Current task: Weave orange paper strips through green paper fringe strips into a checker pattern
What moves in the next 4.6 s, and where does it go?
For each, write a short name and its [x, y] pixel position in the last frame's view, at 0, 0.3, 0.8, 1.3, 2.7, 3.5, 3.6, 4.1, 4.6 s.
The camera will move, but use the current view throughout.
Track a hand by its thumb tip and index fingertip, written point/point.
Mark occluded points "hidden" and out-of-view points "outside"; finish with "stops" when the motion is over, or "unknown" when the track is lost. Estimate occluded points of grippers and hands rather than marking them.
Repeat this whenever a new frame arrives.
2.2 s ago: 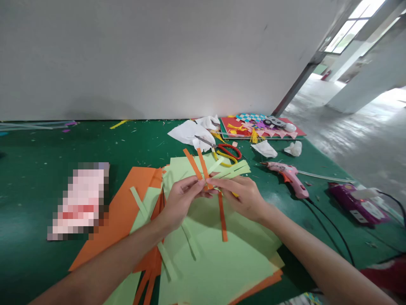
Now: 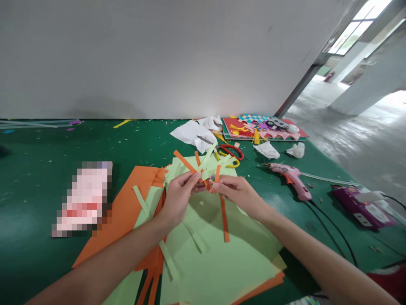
orange and green woven paper strips: [206, 175] [206, 173] [208, 173] [210, 176] [213, 181] stops
left hand: [202, 172]/[204, 181] [200, 172]/[202, 178] [203, 173]/[204, 181] [207, 178]/[206, 189] [209, 182]/[207, 193] [211, 182]/[207, 197] [211, 183]/[208, 197] [213, 184]/[204, 200] [212, 185]/[211, 196]
right hand: [213, 184]/[213, 195] [218, 176]/[222, 192] [218, 177]/[221, 195] [217, 184]/[233, 202] [223, 182]/[228, 193] [222, 184]/[227, 192] [220, 186]/[225, 196] [218, 189]/[223, 202] [227, 184]/[220, 187]

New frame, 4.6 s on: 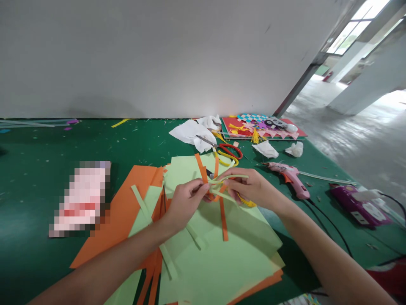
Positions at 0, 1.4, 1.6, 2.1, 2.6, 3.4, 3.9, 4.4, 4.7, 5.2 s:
orange and green woven paper strips: [213, 183] [215, 186] [215, 186] [217, 187] [219, 189] [214, 183] [215, 183] [218, 187] stops
left hand: [211, 184]/[209, 196] [213, 190]/[214, 199] [214, 190]/[213, 201] [215, 191]/[214, 202] [218, 192]/[220, 195] [211, 184]/[211, 189] [212, 184]/[212, 188] [216, 190]/[211, 202] [217, 192]/[216, 201] [217, 192]/[216, 199]
right hand: [225, 183]/[219, 186] [221, 184]/[218, 186] [221, 181]/[220, 182] [222, 180]/[217, 176] [222, 185]/[217, 181] [229, 171]/[228, 149] [226, 176]/[224, 178] [222, 177]/[221, 182] [221, 179]/[221, 184] [220, 181]/[219, 183]

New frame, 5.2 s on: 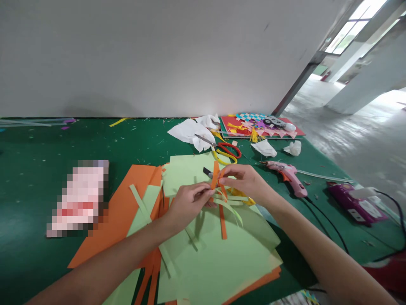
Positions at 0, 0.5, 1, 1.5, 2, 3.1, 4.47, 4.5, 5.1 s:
orange and green woven paper strips: [218, 187] [217, 184] [216, 182] [217, 180] [214, 179] stops
left hand: [215, 191]/[214, 198] [212, 185]/[217, 186] [212, 185]/[214, 185] [218, 198]/[210, 169] [212, 188]/[210, 168] [205, 179]/[208, 167] [208, 180]/[206, 170] [208, 180]/[206, 170] [206, 180]/[210, 175]
right hand: [219, 180]/[218, 182] [219, 174]/[218, 158] [219, 177]/[216, 163] [223, 169]/[226, 166] [220, 173]/[216, 167] [217, 179]/[220, 186] [216, 187]/[218, 192] [216, 187]/[219, 192] [215, 181]/[217, 186]

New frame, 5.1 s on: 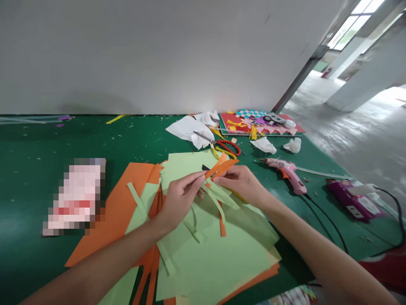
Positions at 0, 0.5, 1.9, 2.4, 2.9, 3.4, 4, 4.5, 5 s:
left hand: [205, 177]/[209, 173] [207, 180]/[211, 174] [215, 191]/[217, 172] [212, 187]/[213, 179] [212, 186]/[210, 176] [212, 186]/[212, 177] [213, 189]/[213, 175] [213, 187]/[210, 183] [213, 188]/[210, 180]

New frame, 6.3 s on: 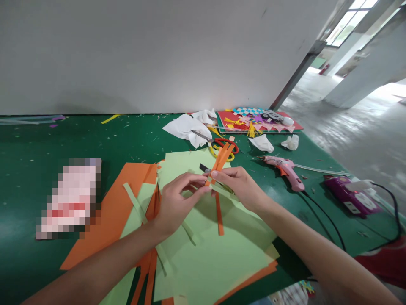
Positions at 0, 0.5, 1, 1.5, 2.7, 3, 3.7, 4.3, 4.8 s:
orange and green woven paper strips: [214, 176] [215, 177] [214, 177] [213, 178] [209, 176] [204, 173] [188, 163] [186, 160] [186, 159]
single orange paper strip: [219, 212] [219, 212] [219, 212] [219, 212] [219, 212] [219, 212] [219, 212] [213, 212] [210, 207]
left hand: [208, 187]/[208, 182] [211, 189]/[206, 181] [208, 190]/[209, 179] [208, 188]/[207, 178] [203, 179]/[202, 192] [201, 174]/[199, 186] [190, 165]/[189, 171] stops
right hand: [211, 173]/[208, 184] [212, 171]/[210, 185] [212, 170]/[206, 186] [213, 170]/[205, 186] [206, 188]/[211, 203] [212, 175]/[212, 191] [221, 215]/[235, 220] [224, 218]/[226, 216] [205, 204]/[196, 195]

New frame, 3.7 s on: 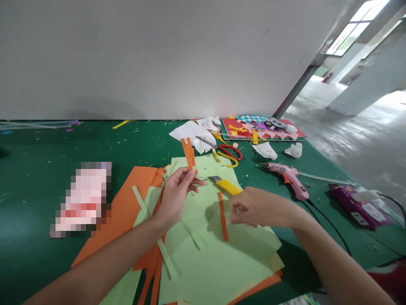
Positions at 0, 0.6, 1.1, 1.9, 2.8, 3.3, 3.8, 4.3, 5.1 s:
single orange paper strip: [223, 217] [218, 217] [214, 212] [215, 197] [221, 194] [224, 193] [221, 189] [218, 185] [216, 184]
left hand: [197, 170]/[195, 176] [196, 170]/[193, 173] [197, 170]/[193, 175] [196, 171]/[192, 173] [203, 176]/[196, 186] [201, 174]/[198, 183] [201, 173]/[199, 181] [200, 173]/[196, 185] [202, 176]/[198, 185]
right hand: [226, 220]/[239, 226] [228, 223]/[230, 222] [210, 209]/[200, 200] [208, 195]/[209, 198] [216, 180]/[224, 181] [222, 174]/[232, 176] [220, 181]/[227, 183] [218, 183]/[227, 188] [217, 182]/[230, 185]

